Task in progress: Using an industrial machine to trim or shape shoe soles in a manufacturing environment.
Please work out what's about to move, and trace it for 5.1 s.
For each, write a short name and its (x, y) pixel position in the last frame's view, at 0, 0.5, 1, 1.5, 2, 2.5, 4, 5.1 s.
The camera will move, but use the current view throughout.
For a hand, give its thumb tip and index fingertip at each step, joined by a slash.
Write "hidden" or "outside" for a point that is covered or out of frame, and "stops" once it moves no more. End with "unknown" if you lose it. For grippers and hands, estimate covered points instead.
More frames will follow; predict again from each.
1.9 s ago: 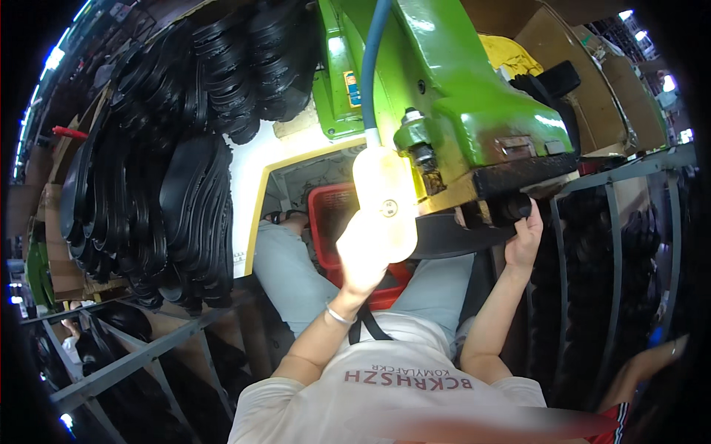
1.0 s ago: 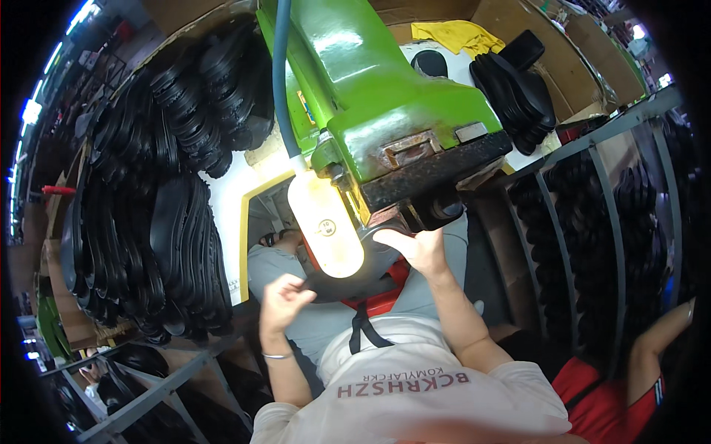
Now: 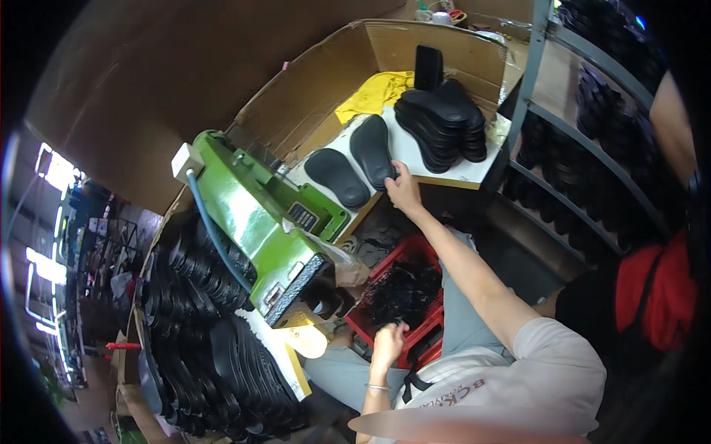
black shoe sole: (372, 150) (337, 168) stops
black shoe sole: hidden (202, 228) (280, 351) (418, 323) (429, 310) (395, 309) (431, 299) (393, 332)
left hand: (399, 326)/(395, 330) (210, 234)/(195, 231) (282, 381)/(268, 373) (397, 329)/(379, 304) (388, 311)/(382, 308) (358, 328)/(343, 323) (388, 307)/(380, 312) (400, 351)/(390, 341)
right hand: (388, 180)/(392, 165) (394, 232)/(395, 223) (390, 304)/(383, 316) (448, 334)/(438, 319) (464, 305)/(459, 286) (410, 240)/(412, 226) (466, 298)/(463, 286) (355, 321)/(356, 278)

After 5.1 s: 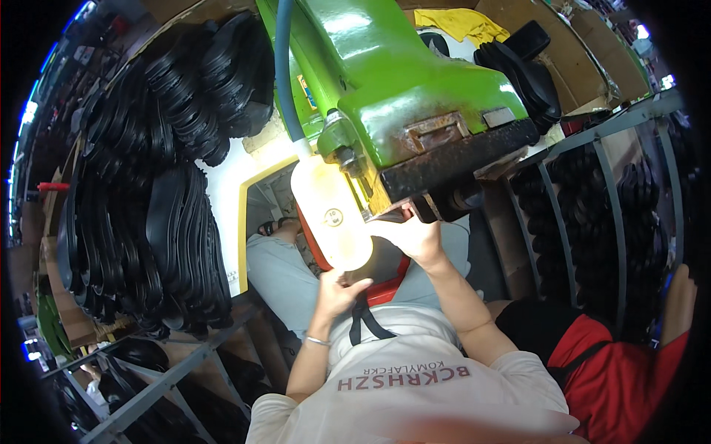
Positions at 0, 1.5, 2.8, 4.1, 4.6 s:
black shoe sole: (378, 258) (406, 55) stops
black shoe sole: hidden (376, 261) (385, 243) (420, 237) (365, 256)
left hand: (372, 281)/(365, 266) (329, 298)/(338, 288) (330, 255)/(322, 242) (370, 240)/(354, 220) (302, 275)/(287, 270)
right hand: (364, 230)/(385, 180) (398, 249)/(390, 246) (440, 219)/(449, 194) (484, 181)/(486, 171) (382, 224)/(397, 193)

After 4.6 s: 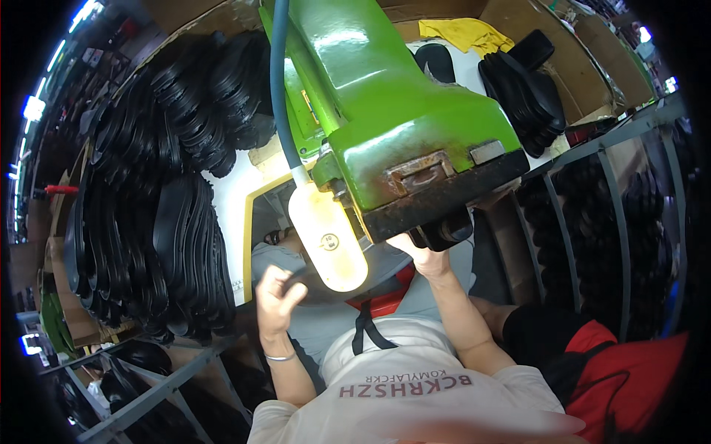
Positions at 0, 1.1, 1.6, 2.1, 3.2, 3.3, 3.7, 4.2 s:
black shoe sole: (367, 270) (456, 72) (446, 62) stops
black shoe sole: hidden (228, 71) (214, 204) (312, 262) (408, 267) (414, 269) (425, 266) (408, 246)
left hand: (305, 285)/(290, 280) (249, 75)/(232, 71) (219, 249)/(205, 246) (276, 288)/(246, 264) (409, 250)/(409, 241) (422, 245)/(418, 237) (398, 247)/(392, 235) (363, 251)/(349, 237)
right hand: (385, 236)/(401, 205) (451, 101)/(465, 94) (395, 211)/(391, 189) (424, 178)/(430, 169) (414, 306)/(409, 282) (407, 312)/(399, 288) (453, 315)/(450, 279) (478, 201)/(476, 189)

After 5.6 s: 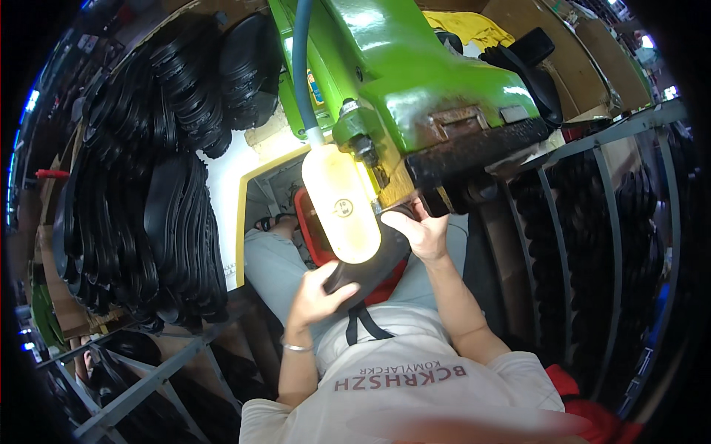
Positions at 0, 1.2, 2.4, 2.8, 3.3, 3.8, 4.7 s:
black shoe sole: (372, 261) (378, 248) (408, 56) (399, 56) hidden hidden hidden
black shoe sole: (249, 59) (249, 59) hidden (327, 244) (413, 249) (417, 230) (422, 224)
left hand: (355, 285)/(351, 270) (309, 253)/(302, 245) (253, 61)/(236, 52) (286, 279)/(266, 266) (421, 219)/(414, 211) (390, 233)/(378, 223) (398, 231)/(382, 208)
right hand: (387, 215)/(396, 188) (435, 203)/(438, 185) (413, 71)/(438, 75) (386, 209)/(368, 202) (396, 295)/(395, 265) (479, 217)/(486, 191) (494, 190)/(508, 175)

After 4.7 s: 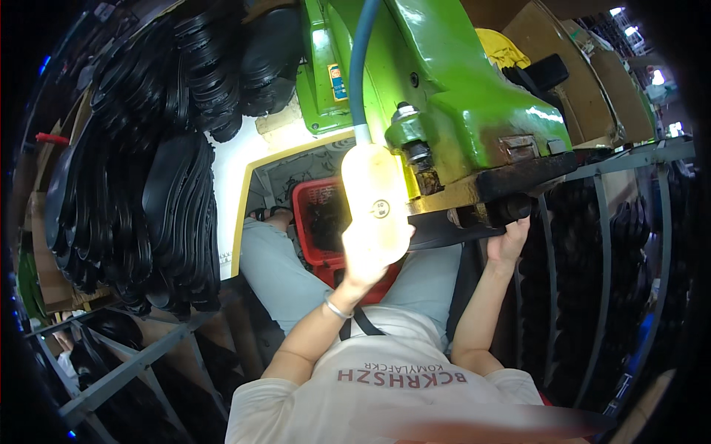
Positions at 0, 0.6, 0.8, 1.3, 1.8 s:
black shoe sole: (439, 230) (387, 258) (404, 257) (455, 241) (359, 250)
left hand: (409, 234)/(395, 210) (359, 287)/(359, 268) (396, 232)/(390, 216) (395, 234)/(391, 225) (303, 240)/(297, 227)
right hand: (502, 206)/(517, 193) (402, 224)/(412, 191) (404, 227)/(414, 203) (503, 234)/(502, 221) (427, 216)/(432, 191)

